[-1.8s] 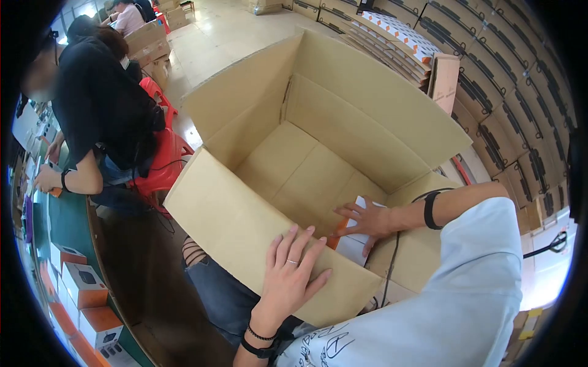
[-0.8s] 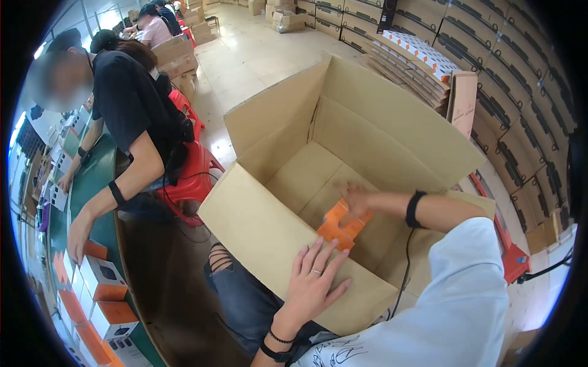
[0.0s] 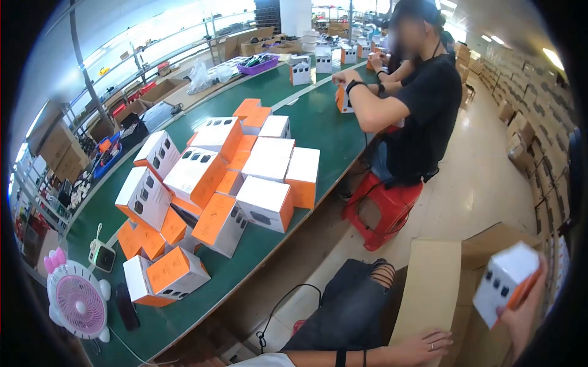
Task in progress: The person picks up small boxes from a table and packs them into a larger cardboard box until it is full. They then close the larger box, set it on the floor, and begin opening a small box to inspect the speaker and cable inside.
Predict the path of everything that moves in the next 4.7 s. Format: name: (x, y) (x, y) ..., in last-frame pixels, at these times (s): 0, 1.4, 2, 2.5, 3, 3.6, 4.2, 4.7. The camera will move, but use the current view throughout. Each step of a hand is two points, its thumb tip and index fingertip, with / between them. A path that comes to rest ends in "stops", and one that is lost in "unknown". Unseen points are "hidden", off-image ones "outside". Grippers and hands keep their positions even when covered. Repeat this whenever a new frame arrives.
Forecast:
large brown cardboard carton: (464, 298) (472, 313) (457, 306) (475, 307) (470, 325) (503, 309) stops
small white and orange speaker box: (506, 283) (329, 133) (329, 133) (329, 133) hidden hidden hidden hidden
small white and orange speaker box: hidden hidden (453, 212) (336, 159) stops
left hand: outside/(449, 352) (422, 365)/(444, 350) outside/(443, 353) (407, 366)/(416, 355) (400, 341)/(403, 322) (432, 351)/(451, 328) (457, 317)/(458, 308) (418, 314)/(416, 299)
right hand: (500, 308)/(541, 254) (413, 349)/(429, 324) (452, 255)/(482, 208) (346, 204)/(354, 162) unknown

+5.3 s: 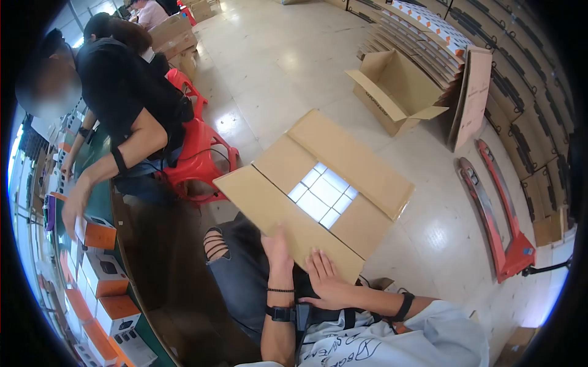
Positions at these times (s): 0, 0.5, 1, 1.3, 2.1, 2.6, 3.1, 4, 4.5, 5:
large cardboard carton of small white boxes: (320, 197) (322, 200) (345, 202) (339, 198) (343, 173) (325, 186) (321, 181) (331, 186) stops
left hand: (287, 220)/(279, 212) (276, 226)/(254, 226) (297, 227)/(294, 204) (300, 199)/(290, 167) (249, 138)/(250, 130) (249, 151)/(251, 147) (280, 150)/(261, 145) (286, 221)/(264, 206) (289, 216)/(270, 203) (315, 222)/(286, 220)
right hand: (301, 295)/(308, 257) (333, 222)/(340, 221) (377, 272)/(395, 253) (374, 228)/(389, 239) (375, 231)/(389, 233) (376, 231)/(387, 232) (376, 229)/(388, 231) (398, 162)/(410, 140) (380, 157)/(391, 148) (382, 154)/(392, 146)

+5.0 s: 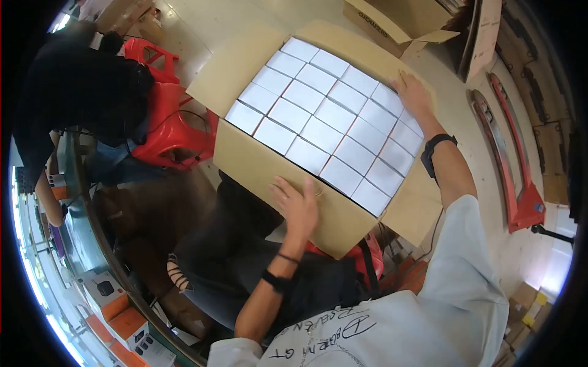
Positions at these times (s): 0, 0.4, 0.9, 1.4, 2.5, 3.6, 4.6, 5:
large cardboard carton of small white boxes: (323, 130) (323, 124) (320, 125) (317, 127) (324, 130) (311, 133) stops
small white and orange speaker box: (341, 175) (341, 175) (341, 175) (341, 175) (353, 167) (339, 176) (342, 177) (289, 244)
left hand: (311, 181)/(276, 179) (349, 170)/(305, 177) (343, 185)/(297, 198) (340, 189)/(289, 178) (311, 191)/(298, 170) (302, 189)/(283, 166) (326, 178)/(319, 158) (310, 242)/(285, 187)
right hand: (392, 83)/(403, 73) (387, 70)/(398, 60) (374, 99)/(391, 77) (355, 188)/(371, 160) (359, 182)/(359, 125) (350, 191)/(355, 132) (364, 163)/(359, 151) (316, 201)/(302, 184)

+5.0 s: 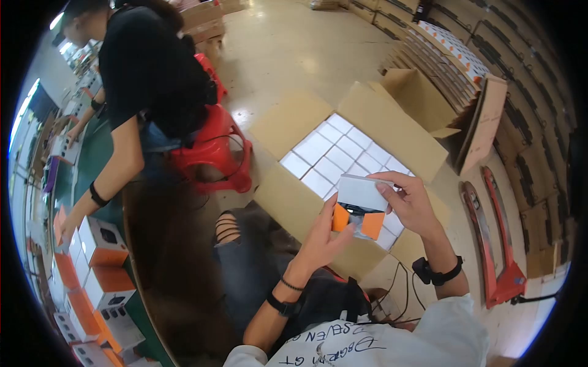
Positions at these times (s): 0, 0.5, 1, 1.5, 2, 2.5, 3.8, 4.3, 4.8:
small white and orange speaker box: (360, 208) (234, 270) (183, 304) (184, 299) (145, 255) (88, 204) stops
small white and orange speaker box: hidden hidden hidden hidden hidden hidden (284, 265) (237, 287) (211, 299)
left hand: (357, 228)/(345, 193) (242, 286)/(210, 261) (194, 317)/(155, 308) (191, 307)/(159, 302) (167, 306)/(137, 293) (144, 319)/(130, 314) (279, 295)/(241, 253) (211, 288)/(202, 270) (166, 291)/(174, 286)
right hand: (378, 187)/(369, 181) (247, 235)/(238, 229) (203, 312)/(171, 272) (194, 302)/(176, 258) (165, 275)/(156, 241) (138, 227)/(134, 195) (295, 267)/(289, 219) (237, 291)/(223, 245) (240, 312)/(202, 288)

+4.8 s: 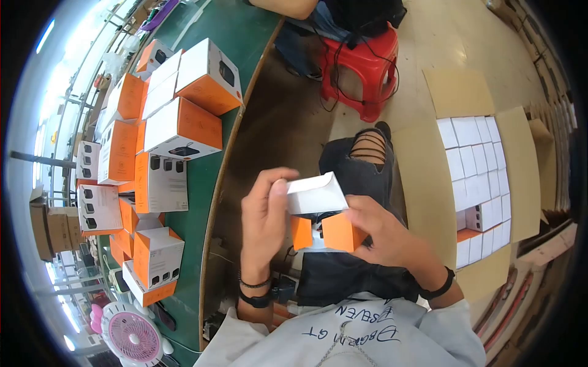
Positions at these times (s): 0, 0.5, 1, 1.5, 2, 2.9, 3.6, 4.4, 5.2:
small white and orange speaker box: (322, 218) (334, 223) (321, 205) (183, 142) (182, 65) stops
small white and orange speaker box: (481, 217) (481, 217) (481, 217) (481, 217) (481, 217) (481, 211) (391, 233) (324, 285) (314, 286)
left hand: (281, 181)/(292, 179) (316, 225)/(284, 184) (262, 212)/(274, 194) (202, 190)/(168, 176) (224, 85)/(178, 94) (347, 182)/(342, 161) (377, 269)/(399, 209) (322, 292)/(326, 268) (298, 302)/(308, 275)
right hand: (345, 252)/(333, 203) (350, 247)/(356, 224) (324, 237)/(356, 210) (183, 163)/(187, 121) (239, 98)/(243, 58) (468, 222)/(487, 208) (392, 260)/(415, 201) (336, 305)/(338, 254) (330, 304)/(325, 248)

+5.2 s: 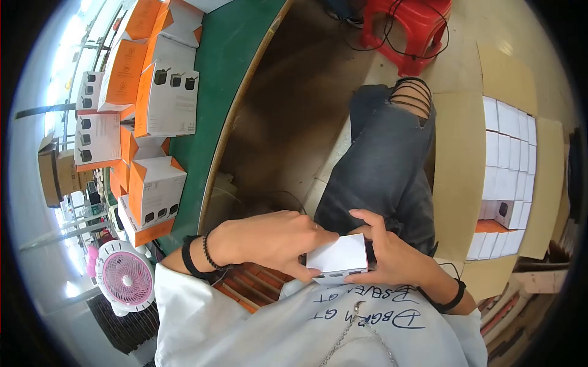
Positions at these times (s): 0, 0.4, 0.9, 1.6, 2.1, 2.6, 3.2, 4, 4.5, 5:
small white and orange speaker box: (337, 258) (337, 259) (338, 245) (316, 177) (193, 18) stops
small white and orange speaker box: (501, 183) (501, 183) (501, 183) (501, 183) (501, 183) (497, 185) (500, 185) (489, 194) (513, 176) (385, 143)
left hand: (313, 272)/(329, 240) (317, 250)/(338, 228) (333, 258)/(306, 203) (236, 220)/(260, 182) (274, 205)/(277, 180) (339, 188)/(343, 170) (349, 195)/(353, 173) (354, 203)/(355, 174) (424, 259)/(438, 191) (372, 191)/(370, 118)
right hand: (346, 279)/(355, 212) (347, 286)/(352, 220) (351, 283)/(357, 246) (329, 238)/(371, 215) (307, 41)/(316, 18) (480, 188)/(497, 183) (482, 213)/(489, 173) (488, 215)/(499, 181) (504, 207)/(551, 165) (380, 185)/(438, 88)

